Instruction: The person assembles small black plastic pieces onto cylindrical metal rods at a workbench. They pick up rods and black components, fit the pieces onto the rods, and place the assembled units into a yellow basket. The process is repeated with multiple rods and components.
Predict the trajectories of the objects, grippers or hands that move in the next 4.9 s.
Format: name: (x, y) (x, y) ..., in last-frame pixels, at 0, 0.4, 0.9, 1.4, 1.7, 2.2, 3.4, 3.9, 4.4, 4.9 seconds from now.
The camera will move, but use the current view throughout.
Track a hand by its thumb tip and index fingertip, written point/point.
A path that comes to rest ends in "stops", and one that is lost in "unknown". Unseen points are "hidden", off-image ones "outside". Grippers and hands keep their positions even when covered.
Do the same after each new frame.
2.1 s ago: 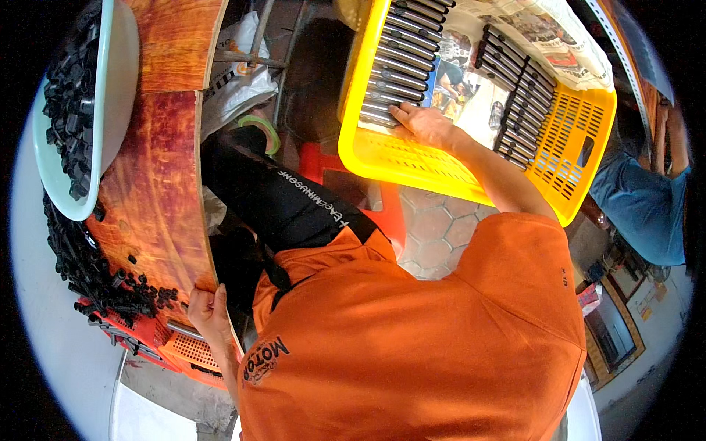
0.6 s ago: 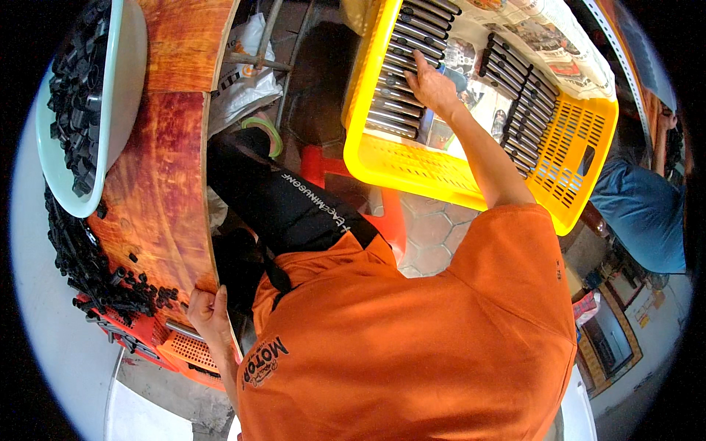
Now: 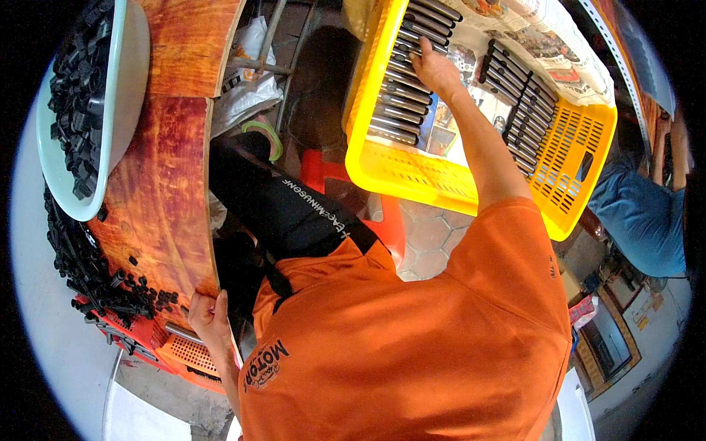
newspaper sheet: (550, 46) (550, 46) (550, 46) (550, 46) (550, 46) (550, 46) (556, 39) (546, 29) (544, 25) (556, 35)
right hand: (411, 55)/(423, 43) (415, 35)/(427, 24) (430, 20)/(437, 3) (424, 23)/outside (422, 24)/(435, 1) (416, 18)/outside (553, 12)/(571, 6) outside outside outside

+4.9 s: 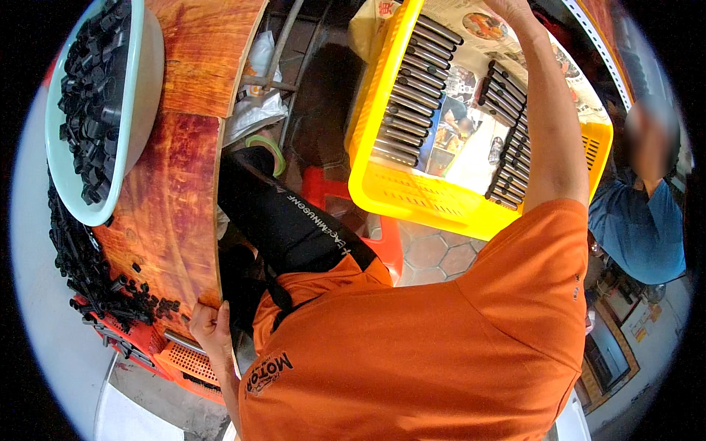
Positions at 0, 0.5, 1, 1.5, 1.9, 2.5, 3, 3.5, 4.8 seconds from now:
newspaper sheet: (555, 57) (564, 58) (562, 53) (556, 67) (560, 60) (564, 62) (516, 64) stops
left hand: (224, 304)/(216, 321) (224, 303)/(216, 320) (224, 304)/(218, 322) (224, 303)/(217, 321) (224, 303)/(217, 322) (224, 304)/(217, 322) (223, 302)/(217, 321) (223, 305)/(222, 319) (118, 317)/(120, 321)
right hand: outside outside outside outside outside outside (424, 96)/(444, 90) (399, 145)/(407, 127) (383, 178)/(416, 182)

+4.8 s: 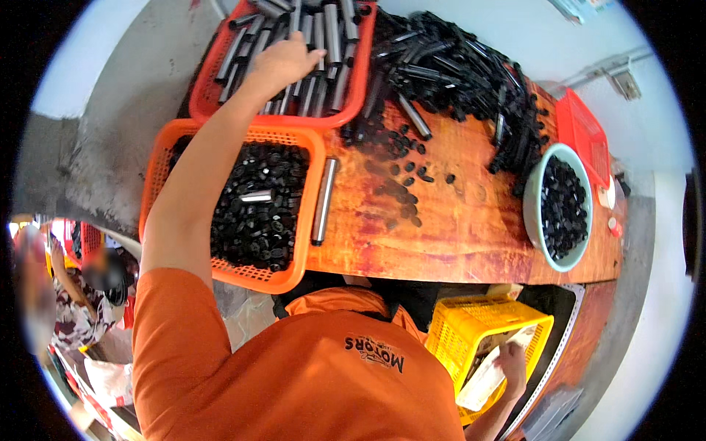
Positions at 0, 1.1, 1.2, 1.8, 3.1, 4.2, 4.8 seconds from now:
silver metal tube: (296, 24) (375, 214) (371, 214) (364, 238) (387, 231) (381, 231) (378, 234)
long black plastic insert: hidden hidden hidden (463, 114) (419, 247) (407, 273) (413, 277)
left hand: (318, 51)/(294, 42) (388, 206)/(387, 201) (381, 202)/(383, 202) (372, 212)/(373, 226) (417, 216)/(409, 210) (406, 215)/(401, 215) (404, 234)/(402, 227)
right hand: (501, 342)/(498, 352) (375, 247)/(386, 223) (387, 240)/(395, 217) (449, 116)/(466, 117) (418, 252)/(407, 253) (405, 268)/(386, 258) (412, 271)/(393, 268)

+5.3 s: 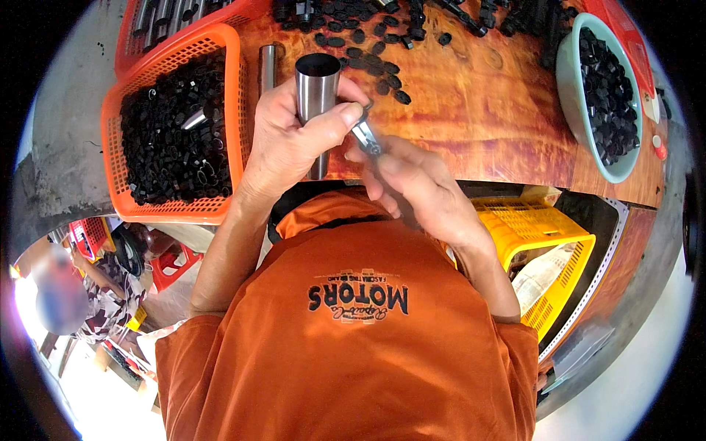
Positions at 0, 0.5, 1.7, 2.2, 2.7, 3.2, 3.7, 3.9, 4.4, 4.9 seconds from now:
silver metal tube: (318, 115) (320, 114) (302, 81) (309, 86) (312, 94) (317, 106) (317, 107) (318, 109) (325, 106) (327, 105)
long black plastic insert: (386, 172) (384, 165) (369, 175) (366, 171) (364, 170) (363, 175) (363, 176) (363, 176) (369, 179) (371, 179)
left hand: (355, 114)/(357, 102) (358, 115)/(358, 101) (217, 22)/(286, 36) (210, 21)/(286, 40) (226, 19)/(289, 43) (226, 33)/(292, 57) (234, 31)/(291, 61) (237, 22)/(291, 62) (241, 15)/(298, 48) (228, 15)/(300, 44)
right hand: (384, 155)/(353, 154) (376, 157)/(360, 163) (377, 186)/(361, 192) (374, 181)/(357, 191) (365, 172)/(349, 183) (362, 174)/(347, 188) (349, 194)/(342, 142) (350, 184)/(348, 137) (371, 179)/(345, 172) (375, 177)/(344, 168)

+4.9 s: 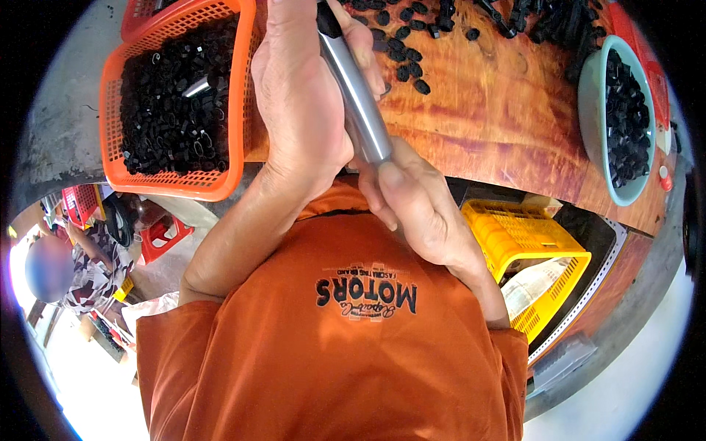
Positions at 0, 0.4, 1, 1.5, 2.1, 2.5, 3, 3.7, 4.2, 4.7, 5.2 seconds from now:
silver metal tube: (350, 79) (350, 75) (348, 78) (342, 90) (343, 94) (338, 90) (339, 89) (337, 87) (362, 47) (360, 39) (324, 44)
long black plastic insert: (384, 168) (383, 165) (382, 166) (377, 180) (375, 180) (380, 180) (379, 179) (377, 178) (416, 162) (415, 167) (384, 148)
left hand: outside/(328, 10) outside/(333, 2) outside/(330, 12) outside/(327, 22) outside/(325, 35) outside/(318, 18) outside/(330, 24) outside/(328, 0) outside/(354, 8) outside/(353, 2) outside/(321, 7)
right hand: (390, 166)/(354, 153) (391, 164)/(358, 152) (386, 163)/(359, 140) (371, 190)/(350, 148) (346, 192)/(348, 129) (385, 179)/(356, 176) (382, 180)/(356, 178) (384, 175)/(354, 173) (477, 288)/(511, 136) (459, 179)/(481, 107) (388, 188)/(427, 124)

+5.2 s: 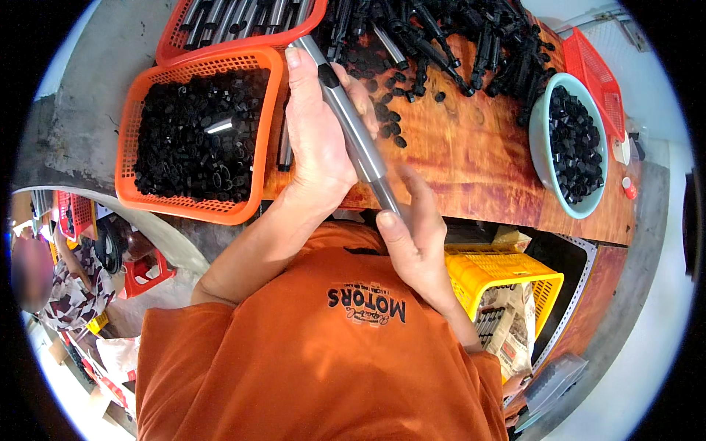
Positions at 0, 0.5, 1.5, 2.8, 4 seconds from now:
silver metal tube: (342, 108) (330, 111) (352, 125) (350, 125) (359, 123)
long black plastic insert: (377, 183) (366, 182) (369, 158) (360, 147) (366, 141)
left hand: (281, 56)/(341, 81) (267, 59)/(329, 82) (281, 74)/(362, 104) (297, 71)/(354, 99) (297, 57)/(359, 89)
right hand: (378, 215)/(406, 169) (364, 217)/(416, 159) (376, 230)/(396, 212) (364, 206)/(382, 193) (365, 209)/(384, 206)

